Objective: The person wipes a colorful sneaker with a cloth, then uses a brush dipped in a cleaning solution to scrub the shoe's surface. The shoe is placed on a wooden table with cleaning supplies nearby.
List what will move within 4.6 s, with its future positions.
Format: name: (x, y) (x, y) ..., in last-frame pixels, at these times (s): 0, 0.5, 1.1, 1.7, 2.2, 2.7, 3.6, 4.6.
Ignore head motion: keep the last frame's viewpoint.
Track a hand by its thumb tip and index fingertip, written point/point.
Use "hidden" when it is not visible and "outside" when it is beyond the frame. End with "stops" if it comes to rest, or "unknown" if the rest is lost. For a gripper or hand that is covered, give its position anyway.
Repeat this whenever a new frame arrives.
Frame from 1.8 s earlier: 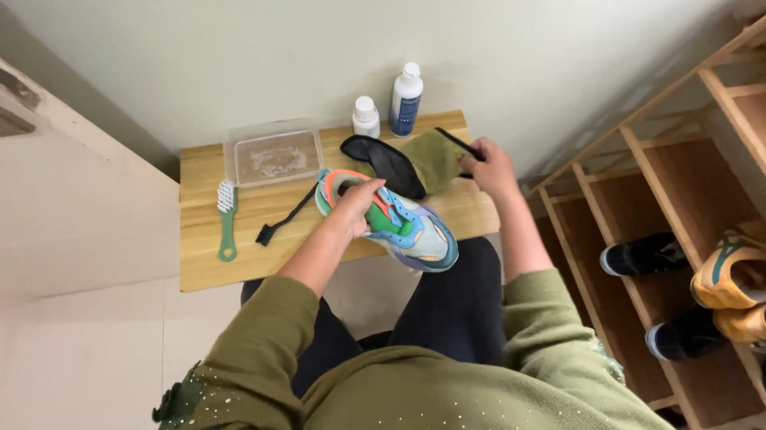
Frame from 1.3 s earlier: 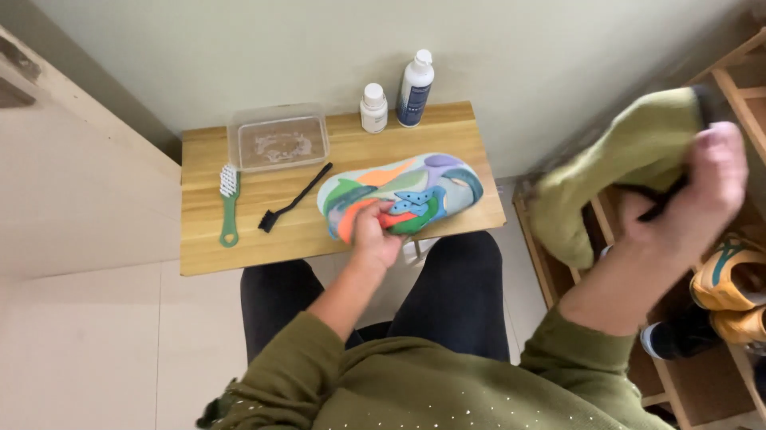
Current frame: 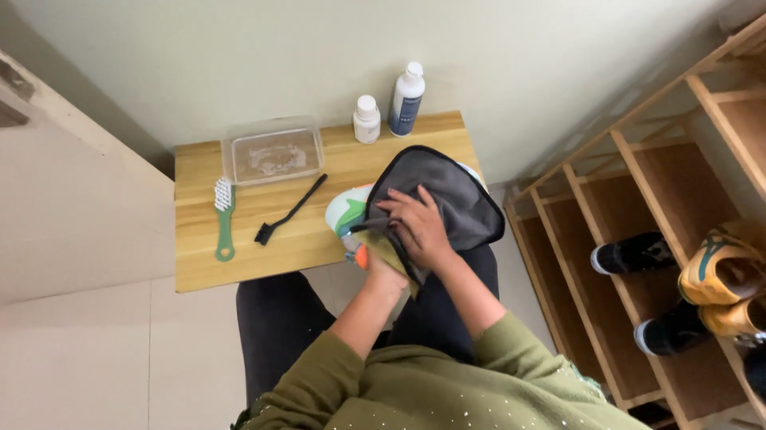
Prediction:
colorful sneaker: (365, 215) (354, 213) (381, 196) (336, 209) (349, 204) (348, 207) (358, 201) (380, 194)
gray and olive green cloth: (433, 205) (429, 200) (428, 192) (423, 203) (420, 201) (420, 209) (424, 206) (441, 176)
left hand: (378, 202)/(399, 201) (378, 202)/(393, 206) (382, 181)/(380, 174) (379, 203)/(370, 191) (380, 207)/(373, 180) (378, 214)/(369, 184) (390, 213)/(390, 192) (369, 220)/(370, 211)
right hand: (391, 225)/(389, 221) (381, 199)/(382, 200) (450, 138)/(446, 135) (363, 168)/(363, 163) (389, 149)/(387, 149) (375, 155)/(386, 174) (411, 193)/(417, 157) (468, 181)/(467, 168)

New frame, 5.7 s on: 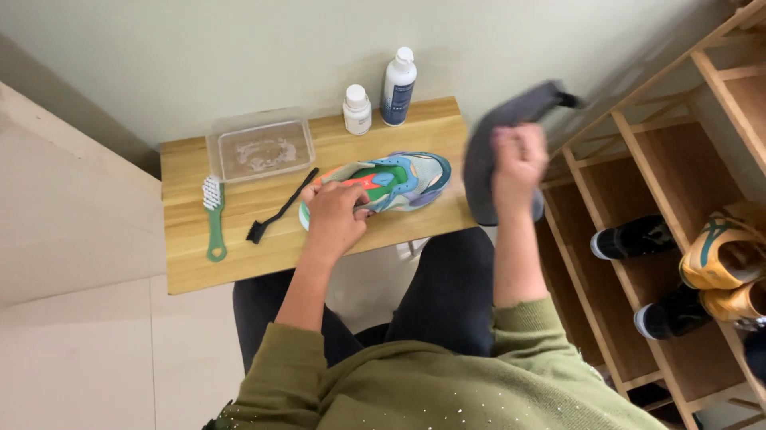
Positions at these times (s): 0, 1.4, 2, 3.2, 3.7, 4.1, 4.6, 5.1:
gray and olive green cloth: (503, 149) (439, 175) (450, 186) (461, 186) (400, 167) (391, 186) (446, 180) (446, 176)
left hand: (364, 216)/(364, 205) (364, 215)/(365, 206) (365, 216)/(365, 207) (366, 210)/(340, 200) (361, 199)/(346, 200) (359, 202)/(351, 204) (367, 206)/(356, 207) (372, 204)/(359, 208)
right hand: (497, 132)/(496, 139) (411, 148)/(414, 142) (429, 151)/(437, 154) (492, 134)/(484, 147) (389, 205)/(396, 188) (385, 232)/(390, 213) (482, 159)/(487, 145) (424, 187)/(436, 167)

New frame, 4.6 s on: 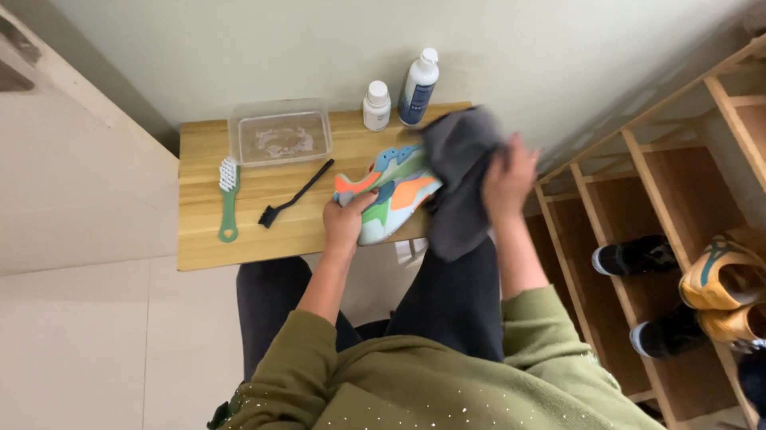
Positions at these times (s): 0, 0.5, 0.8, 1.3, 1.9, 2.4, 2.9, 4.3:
colorful sneaker: (395, 189) (408, 183) (412, 179) (423, 190) (425, 196) (410, 192) (412, 187) (414, 183)
gray and olive green cloth: (461, 177) (463, 171) (439, 211) (491, 196) (467, 218) (466, 212) (434, 214) (447, 264)
left hand: (384, 194)/(372, 196) (390, 193)/(376, 196) (392, 197)/(376, 196) (398, 218)/(381, 200) (406, 232)/(385, 196) (407, 221)/(400, 216) (409, 225)/(404, 227) (386, 210)/(391, 181)
right hand: (497, 159)/(504, 145) (441, 180)/(454, 162) (427, 211)/(426, 193) (498, 148)/(508, 136) (441, 179)/(447, 173) (464, 170)/(469, 160) (423, 216)/(419, 203) (421, 227)/(415, 211)

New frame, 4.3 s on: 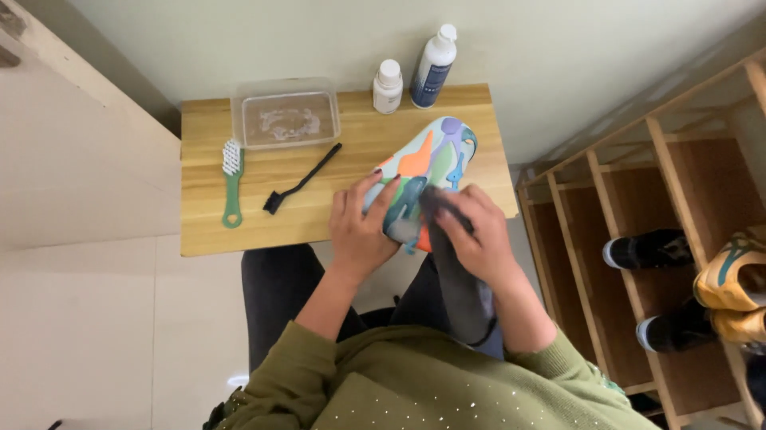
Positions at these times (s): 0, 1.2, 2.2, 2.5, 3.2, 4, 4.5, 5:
colorful sneaker: (425, 177) (433, 147) (438, 151) (416, 169) (408, 172) (396, 177) (417, 176) (394, 176)
gray and olive green cloth: (457, 263) (402, 228) (395, 221) (471, 174) (474, 164) (453, 161) (476, 164) (495, 161)
left hand: (394, 204)/(400, 174) (379, 194)/(384, 200) (375, 189)/(378, 197) (399, 227)/(374, 174) (392, 225)/(370, 171) (370, 215)/(345, 160) (413, 168)/(386, 128) (474, 193)/(478, 186)
right hand: (431, 223)/(425, 205) (390, 176)/(403, 196) (398, 172)/(404, 189) (521, 142)/(499, 146) (519, 127)/(502, 129) (488, 125)/(471, 133) (502, 131)/(489, 143) (529, 135)/(512, 148)

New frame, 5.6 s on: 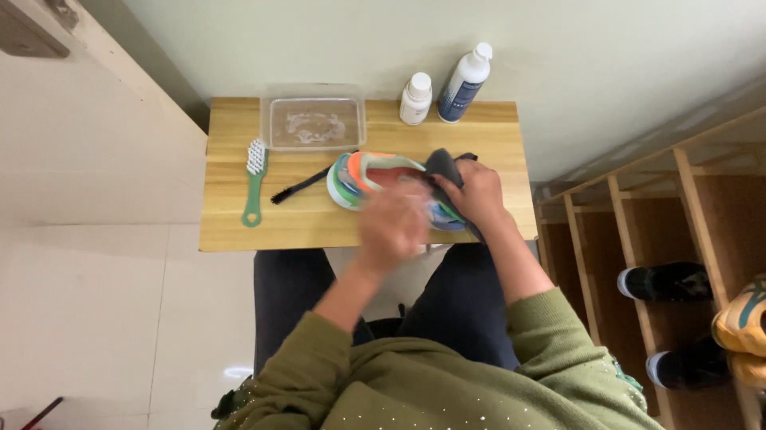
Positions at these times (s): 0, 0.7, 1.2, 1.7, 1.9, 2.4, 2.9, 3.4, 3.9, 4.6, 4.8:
colorful sneaker: (393, 179) (438, 212) (440, 209) (429, 213) (428, 211) (414, 204) (437, 208) (439, 206) (441, 206) (432, 209) (428, 205)
gray and olive green cloth: (450, 179) (505, 203) (501, 183) (462, 189) (466, 187) (472, 201) (524, 185) (502, 188) (543, 212) (485, 213) (482, 210)
left hand: (427, 215)/(430, 195) (416, 221)/(389, 184) (415, 222)/(385, 186) (415, 224)/(386, 186) (415, 222)/(386, 184) (414, 220)/(383, 181) (413, 219)/(382, 180) (415, 220)/(384, 181) (414, 220)/(384, 180) (413, 219)/(384, 180) (410, 215)/(385, 178)
right hand: (436, 176)/(455, 171) (495, 194)/(496, 184) (491, 176)/(501, 167) (451, 198)/(444, 159) (447, 186)/(450, 177) (446, 244)/(454, 194) (541, 179)/(541, 166) (487, 186)/(497, 187) (534, 204)/(551, 177) (456, 230)/(457, 202) (449, 208)/(459, 184)

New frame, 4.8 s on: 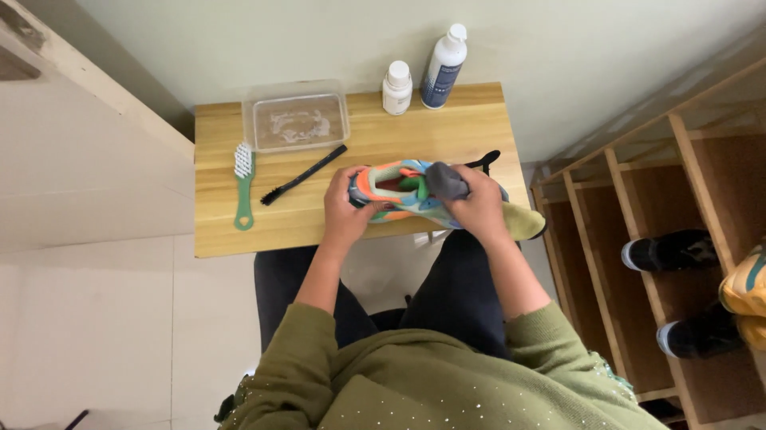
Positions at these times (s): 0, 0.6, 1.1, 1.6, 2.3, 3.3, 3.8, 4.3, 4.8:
colorful sneaker: (413, 193) (421, 196) (414, 189) (418, 185) (408, 191) (424, 184) stops
gray and olive green cloth: (469, 195) (545, 172) (458, 193) (525, 142) (426, 164) (481, 157) (529, 156) (505, 153) (476, 156)
left hand: (396, 206)/(367, 171) (392, 207)/(362, 171) (395, 200)/(364, 169) (396, 204)/(366, 171) (395, 200)/(365, 168) (395, 203)/(362, 172) (397, 203)/(364, 173) (400, 203)/(363, 175) (411, 202)/(384, 177)
right hand: (436, 195)/(443, 171) (556, 143)/(566, 153) (421, 184)/(430, 188) (498, 172)/(508, 150) (431, 170)/(420, 144) (448, 154)/(474, 160) (548, 121)/(534, 138) (526, 140)/(518, 160) (495, 143)/(487, 161)

